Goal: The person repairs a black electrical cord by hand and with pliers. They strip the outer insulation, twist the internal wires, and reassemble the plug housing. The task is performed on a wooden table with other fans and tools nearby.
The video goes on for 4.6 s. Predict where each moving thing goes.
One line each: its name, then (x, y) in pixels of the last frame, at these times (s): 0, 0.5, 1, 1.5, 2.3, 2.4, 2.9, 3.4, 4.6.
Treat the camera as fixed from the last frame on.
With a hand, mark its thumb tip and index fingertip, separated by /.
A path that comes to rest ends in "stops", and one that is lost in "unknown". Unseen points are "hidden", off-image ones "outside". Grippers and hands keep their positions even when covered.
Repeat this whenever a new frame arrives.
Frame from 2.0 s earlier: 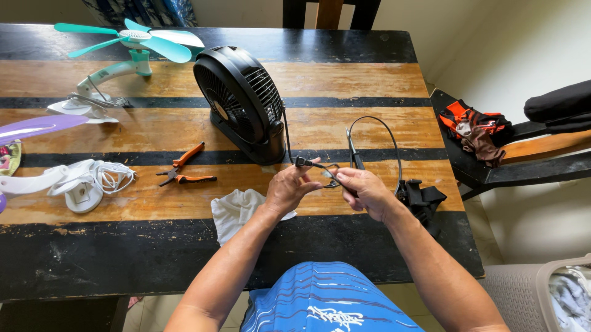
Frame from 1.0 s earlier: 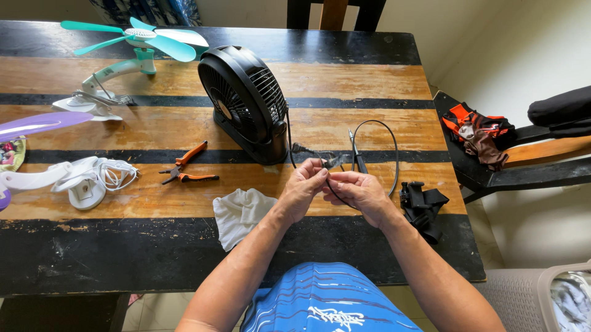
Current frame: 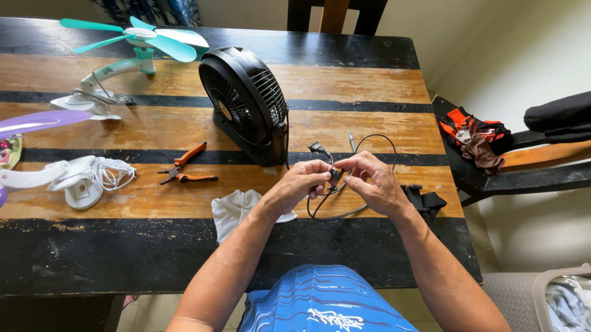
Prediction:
strip of black electrical tape: (336, 175) (342, 176) (338, 175) (344, 176) (332, 170) (331, 170) (331, 168) (340, 168) (345, 183)
left hand: (329, 173)/(334, 175) (333, 175)/(335, 178) (327, 167)/(329, 172) (338, 166)/(334, 167) (338, 174)/(339, 180) (338, 174)/(338, 183) (335, 171)/(335, 178) (314, 166)/(306, 163) (331, 174)/(333, 181)
right hand: (348, 178)/(339, 167) (345, 187)/(342, 177) (345, 183)/(355, 184) (352, 181)/(356, 189) (343, 172)/(351, 167) (345, 173)/(348, 163) (344, 175)/(343, 173) (347, 171)/(346, 166) (345, 185)/(344, 176)

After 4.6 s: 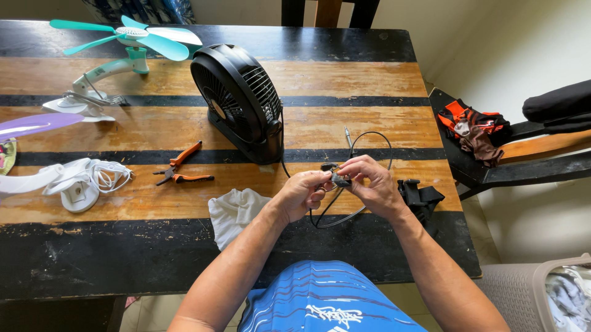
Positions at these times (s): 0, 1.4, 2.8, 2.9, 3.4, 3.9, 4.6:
black power cord with plug: (336, 183) (330, 182) (327, 181) (325, 182) (324, 181) (325, 180) (329, 184)
strip of black electrical tape: (341, 181) (330, 176) (329, 178) (325, 174) (329, 180) (325, 168) (320, 167)
left hand: (326, 172)/(328, 180) (321, 169)/(325, 177) (321, 169)/(320, 171) (309, 160)/(315, 171) (322, 164)/(320, 173) (313, 165)/(321, 169) (327, 188)/(322, 177)
right hand: (341, 183)/(339, 174) (339, 178)/(337, 177) (334, 185)/(340, 186) (335, 184)/(342, 189) (335, 188)/(344, 196) (330, 163)/(334, 170) (321, 155)/(324, 162)

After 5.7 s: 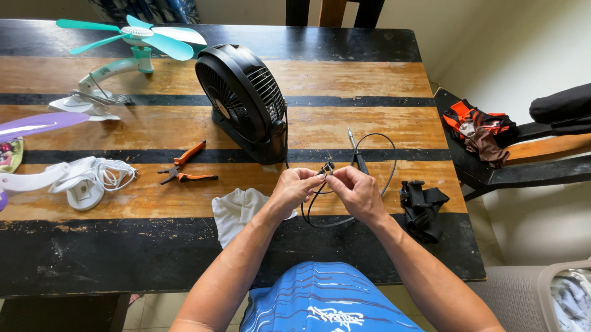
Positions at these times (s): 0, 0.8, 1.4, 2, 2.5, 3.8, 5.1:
black power cord with plug: (326, 180) (321, 189) (318, 186) (318, 182) (316, 182) (335, 186) (336, 188)
strip of black electrical tape: (327, 171) (322, 185) (322, 183) (326, 179) (330, 179) (329, 174) (326, 172)
left hand: (323, 176)/(321, 180) (314, 176)/(315, 182) (309, 170)/(311, 177) (311, 171)/(310, 173) (309, 170)/(310, 173) (330, 187)/(330, 182) (330, 189)/(327, 183)
right hand: (330, 179)/(333, 179) (326, 192)/(325, 185) (334, 190)/(334, 192) (342, 190)/(335, 202) (328, 184)/(335, 185) (327, 153)/(327, 163) (329, 157)/(325, 166)

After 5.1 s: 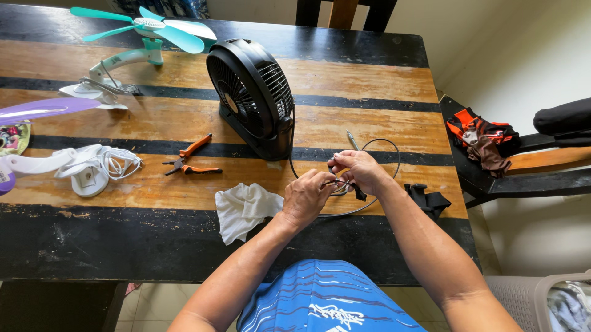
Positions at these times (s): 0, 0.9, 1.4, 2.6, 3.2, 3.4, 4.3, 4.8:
black power cord with plug: (342, 186) (338, 185) (322, 190) (331, 190) (330, 191) (325, 189) (338, 187) (338, 187)
strip of black electrical tape: (332, 170) (331, 193) (325, 186) (339, 185) (361, 197) (358, 196) (315, 210) (335, 206)
left hand: (336, 186)/(333, 180) (334, 186)/(329, 183) (324, 177)/(325, 181) (329, 183)/(334, 183) (313, 187)/(317, 174) (302, 189)/(302, 175) (312, 203)/(310, 206) (322, 198)/(320, 199)
right hand: (336, 155)/(331, 164) (352, 160)/(352, 156) (330, 196)/(336, 181) (345, 186)/(347, 188) (361, 183)/(361, 187) (356, 184)/(357, 189) (320, 225)/(304, 199) (348, 214)/(348, 211)

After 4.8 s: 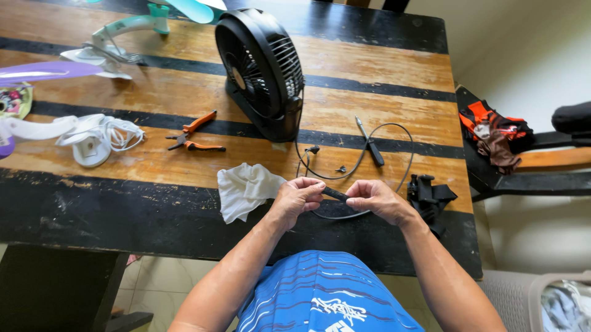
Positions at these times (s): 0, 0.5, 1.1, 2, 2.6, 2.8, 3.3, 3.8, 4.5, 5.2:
black power cord with plug: (337, 178) (337, 178) (337, 178) (337, 178) (306, 173) (309, 171) (330, 170) (313, 180) (288, 190) (311, 188)
strip of black electrical tape: (335, 194) (357, 191) (360, 192) (364, 194) (348, 185) stops
orange-handled pliers: (191, 136) (191, 136) (191, 136) (191, 136) (191, 136) (191, 136) (191, 136) (191, 136) (184, 134) (228, 101)
left hand: (322, 184)/(321, 186) (343, 185)/(339, 184) (348, 190)/(340, 186) (343, 187)/(341, 185) (302, 173)/(296, 172) (304, 175)/(305, 174) (323, 167)/(325, 166) (294, 166)/(298, 165) (249, 167)/(253, 167) (278, 161)/(283, 162)
right hand: (348, 202)/(348, 199) (374, 193)/(375, 192) (374, 191)/(382, 188) (387, 186)/(385, 183) (318, 163)/(312, 149) (311, 160)/(308, 155) (334, 159)/(331, 157) (284, 138)/(291, 136) (210, 154)/(184, 116) (236, 118)/(240, 101)

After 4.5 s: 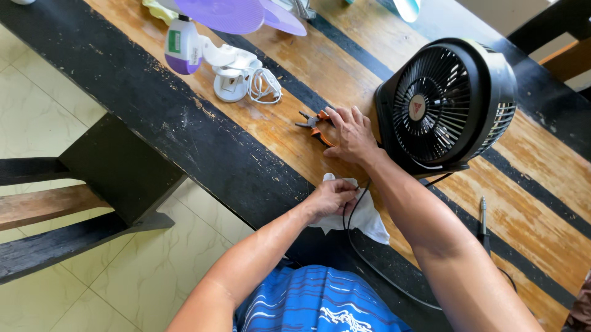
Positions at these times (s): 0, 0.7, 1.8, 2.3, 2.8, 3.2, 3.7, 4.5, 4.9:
black power cord with plug: (354, 210) (382, 227) (459, 252) (463, 255) (462, 255) (454, 253) (454, 252) (450, 250) (449, 249)
orange-handled pliers: (319, 126) (390, 130) (507, 321) (508, 313) (512, 317) (505, 316) (488, 314) (512, 316) (518, 316)
left hand: (356, 192)/(357, 193) (392, 210)/(394, 213) (483, 267)/(475, 260) (482, 272)/(477, 266) (480, 272)/(474, 267) (482, 259)/(481, 259) (480, 259)/(477, 259) (474, 257)/(477, 256) (472, 259)/(474, 256)
right hand: (327, 157)/(329, 108) (384, 148)/(398, 133) outside/(496, 318) outside/(508, 311) outside/(511, 318) outside/(501, 318) outside/(474, 326) outside/(511, 319) outside/(516, 319)

